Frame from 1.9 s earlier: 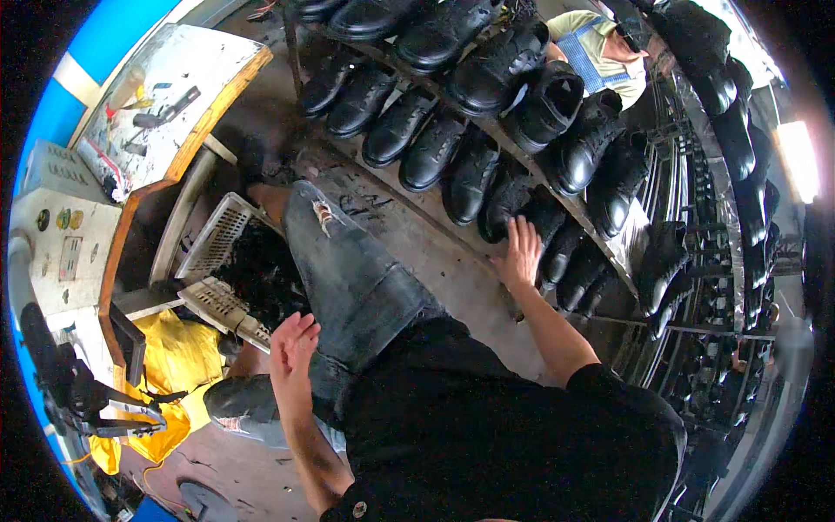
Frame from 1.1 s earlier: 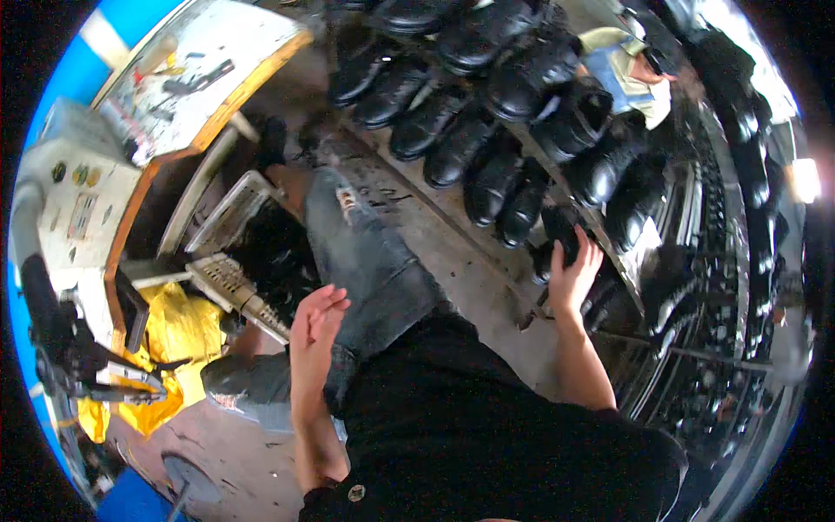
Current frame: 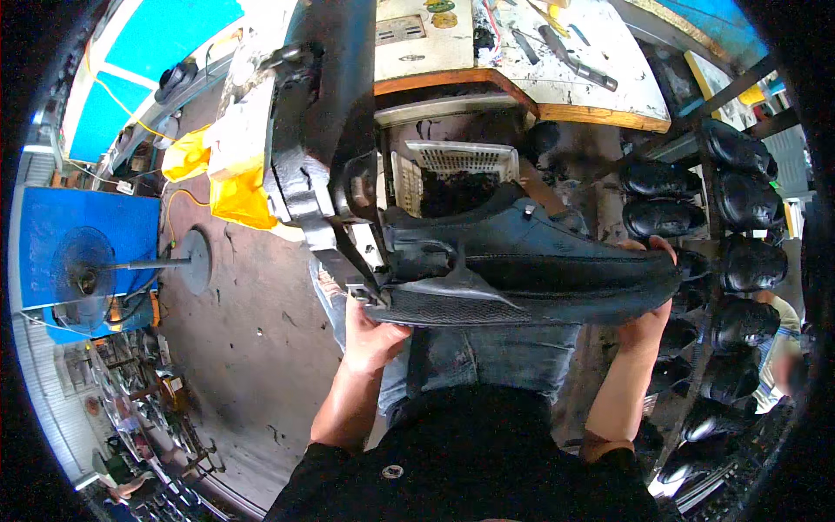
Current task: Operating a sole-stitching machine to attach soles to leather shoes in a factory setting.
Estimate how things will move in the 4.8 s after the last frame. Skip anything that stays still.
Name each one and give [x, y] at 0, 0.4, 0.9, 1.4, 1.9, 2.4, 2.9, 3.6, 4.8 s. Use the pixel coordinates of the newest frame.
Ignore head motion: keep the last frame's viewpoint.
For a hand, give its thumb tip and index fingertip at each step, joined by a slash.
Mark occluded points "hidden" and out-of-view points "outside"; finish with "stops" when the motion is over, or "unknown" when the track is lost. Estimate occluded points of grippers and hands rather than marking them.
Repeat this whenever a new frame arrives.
black leather shoe: [522, 268] [479, 259] [423, 264] [387, 268] [391, 278] [422, 280] [438, 270] [507, 245] [362, 279]
left hand: [406, 330]/[385, 267] [359, 319]/[337, 243] [314, 318]/[303, 252] [290, 308]/[288, 276] [399, 313]/[357, 250] [413, 319]/[394, 262] [408, 324]/[390, 265] [383, 300]/[378, 247] [312, 331]/[238, 285]
right hand: [626, 277]/[647, 234] [593, 267]/[621, 198] [528, 290]/[560, 210] [455, 300]/[472, 222] [420, 309]/[426, 237] [429, 314]/[424, 250] [463, 313]/[475, 238] [592, 281]/[621, 164] [424, 334]/[435, 212]

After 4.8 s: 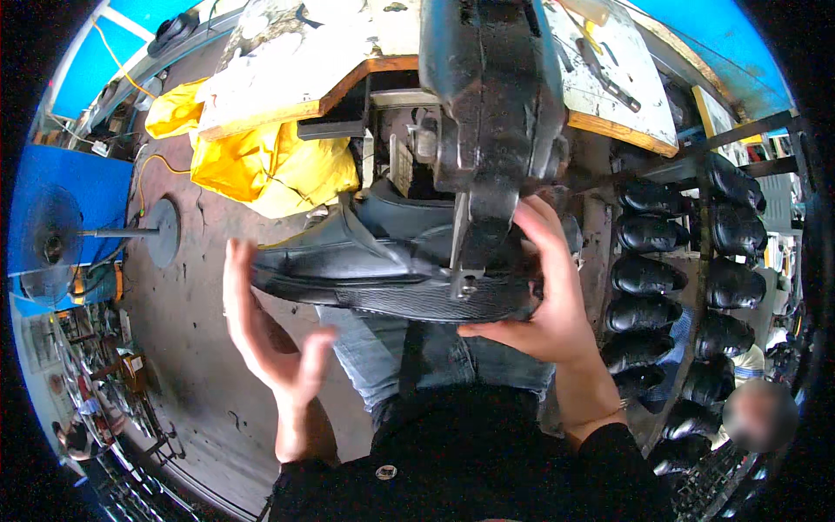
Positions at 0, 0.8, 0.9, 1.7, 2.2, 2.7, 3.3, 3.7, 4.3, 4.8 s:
black leather shoe: [398, 264] [490, 295] [489, 290] [563, 263] [569, 259] [512, 261] [403, 260] [451, 263] [454, 267] [472, 267]
left hand: [335, 322]/[241, 259] [478, 336]/[489, 246] [483, 337]/[495, 246] [478, 311]/[437, 204] [414, 276]/[382, 210] [365, 279]/[349, 212] [279, 293]/[250, 246] [450, 331]/[417, 197] [450, 330]/[409, 226] [441, 329]/[406, 237]
right hand: [465, 329]/[507, 199] [491, 339]/[520, 241] [495, 340]/[516, 246] [664, 267]/[678, 236] [688, 260]/[691, 215] [598, 285]/[660, 210] [455, 318]/[516, 210] [456, 316]/[507, 211] [459, 320]/[488, 201] [530, 309]/[536, 257]

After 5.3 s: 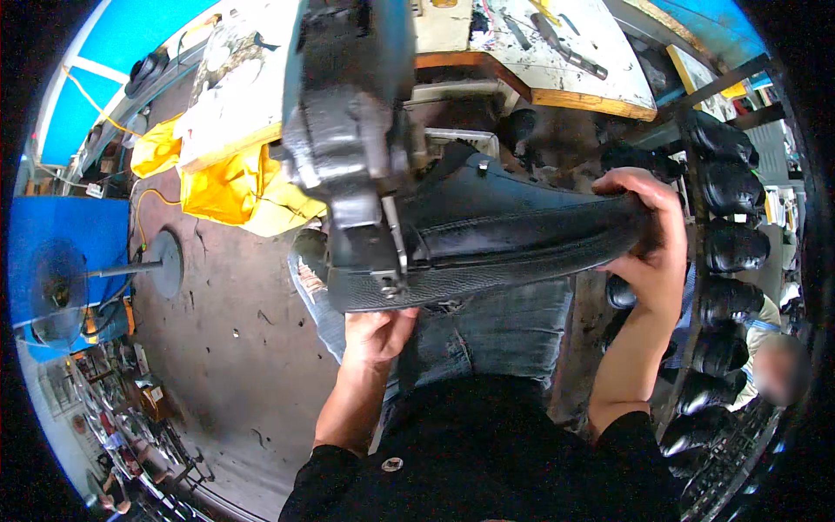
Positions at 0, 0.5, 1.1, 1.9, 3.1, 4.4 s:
black leather shoe: [483, 238] [397, 249] [616, 377] [636, 393] stops
black leather shoe: hidden hidden [632, 420] [632, 420] [528, 268] [550, 243]
left hand: [377, 316]/[383, 271] [301, 319]/[319, 266] [504, 296]/[513, 279] [503, 326]/[506, 305] [455, 319]/[408, 221] [444, 326]/[425, 277]
right hand: [588, 272]/[624, 180] [501, 277]/[527, 179] [598, 436]/[616, 419] [581, 441]/[599, 439] [631, 301]/[632, 259] [687, 266]/[689, 195]

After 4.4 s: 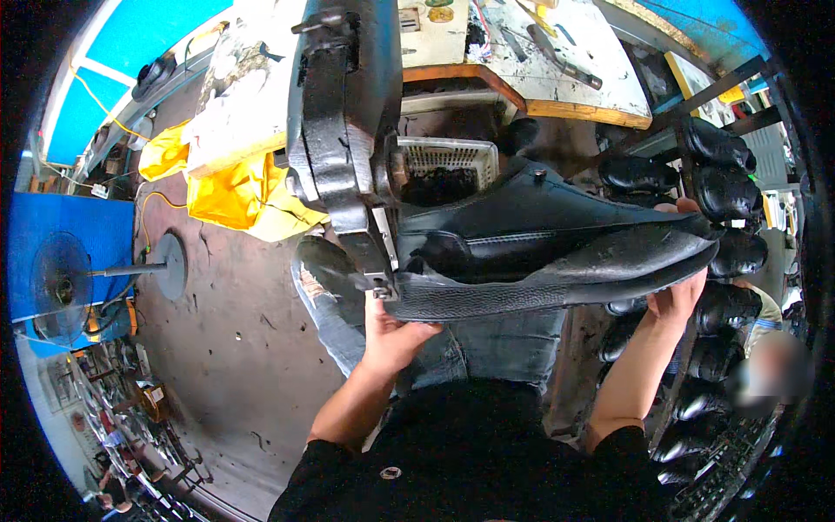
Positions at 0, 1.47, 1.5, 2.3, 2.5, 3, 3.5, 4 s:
black leather shoe: [541, 251] [366, 253] [367, 252] [426, 266] [439, 266] [495, 242] [485, 239] [374, 263]
left hand: [437, 330]/[419, 282] [345, 331]/[232, 261] [373, 332]/[270, 245] [402, 319]/[380, 256] [400, 316]/[389, 250] [383, 307]/[369, 244] [348, 294]/[362, 255] [283, 307]/[268, 266]
right hand: [675, 271]/[680, 202] [441, 300]/[453, 225] [439, 300]/[449, 225] [442, 304]/[457, 228] [472, 306]/[475, 225] [570, 273]/[593, 182] [576, 290]/[611, 160] [465, 312]/[482, 196]

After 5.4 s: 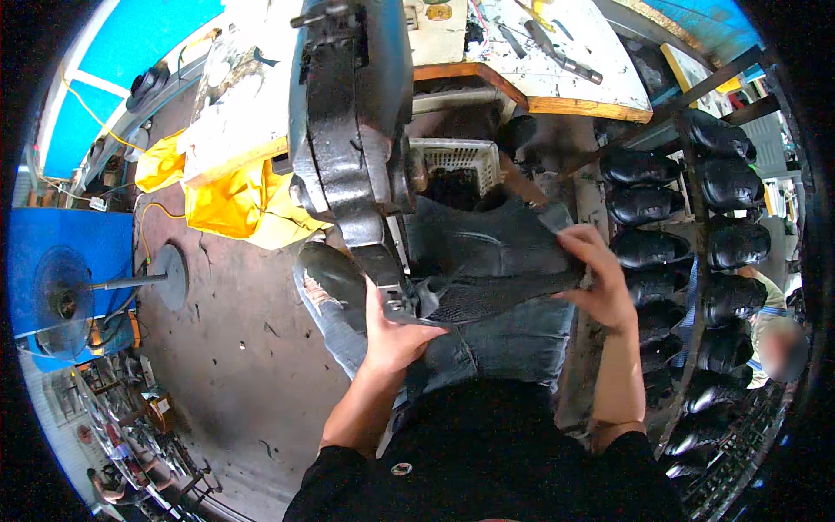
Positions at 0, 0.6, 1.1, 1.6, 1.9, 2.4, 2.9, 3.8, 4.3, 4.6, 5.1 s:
black leather shoe: [489, 258] [465, 263] [507, 261] [445, 258] [500, 247] [532, 252] [532, 245] [443, 261] [396, 288] [501, 277] [591, 314]
left hand: [448, 328]/[390, 254] [449, 336]/[381, 253] [433, 329]/[366, 262] [445, 313]/[372, 240] [401, 299]/[345, 236] [442, 310]/[402, 232] [401, 300]/[362, 230] [328, 302]/[319, 255] [429, 326]/[407, 295] [483, 327]/[465, 250] [509, 310]/[521, 243]
right hand: [557, 299]/[559, 239] [526, 306]/[527, 251] [595, 314]/[610, 229] [487, 306]/[474, 209] [525, 299]/[580, 195] [615, 239]/[638, 199] [629, 232]/[643, 185] [490, 324]/[556, 165] [444, 329]/[443, 258] [529, 328]/[542, 277] [642, 372]/[657, 338]

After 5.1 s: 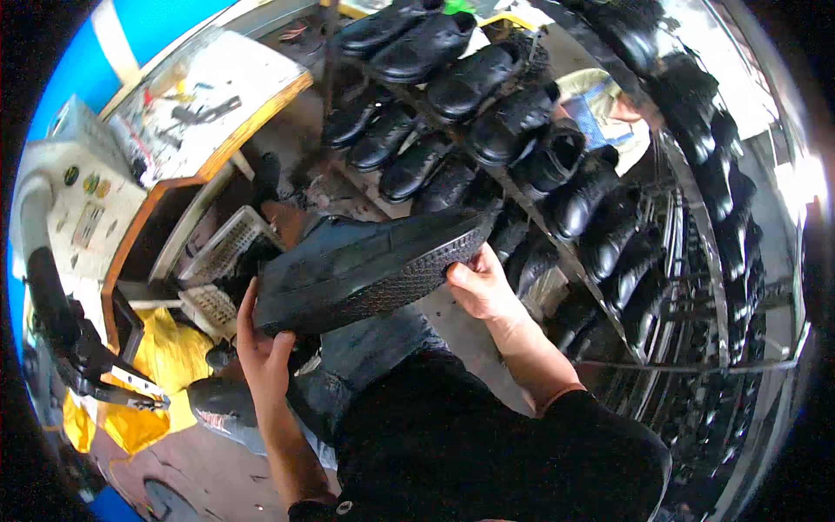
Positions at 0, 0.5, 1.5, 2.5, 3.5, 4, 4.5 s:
black leather shoe: [365, 271] [562, 333] [560, 294] hidden hidden hidden hidden
black leather shoe: hidden [592, 310] [582, 328] [243, 297] [182, 367] [174, 383] [169, 383]
left hand: [289, 334]/[254, 282] [413, 347]/[414, 303] [390, 352]/[389, 321] [243, 397]/[174, 364] [193, 446]/[163, 408] [185, 440]/[141, 449] [215, 398]/[175, 372]
right hand: [451, 270]/[444, 230] [572, 357]/[588, 329] [576, 333]/[593, 317] [343, 228]/[340, 174] [259, 315]/[229, 245] [240, 364]/[193, 316] [215, 386]/[164, 349]

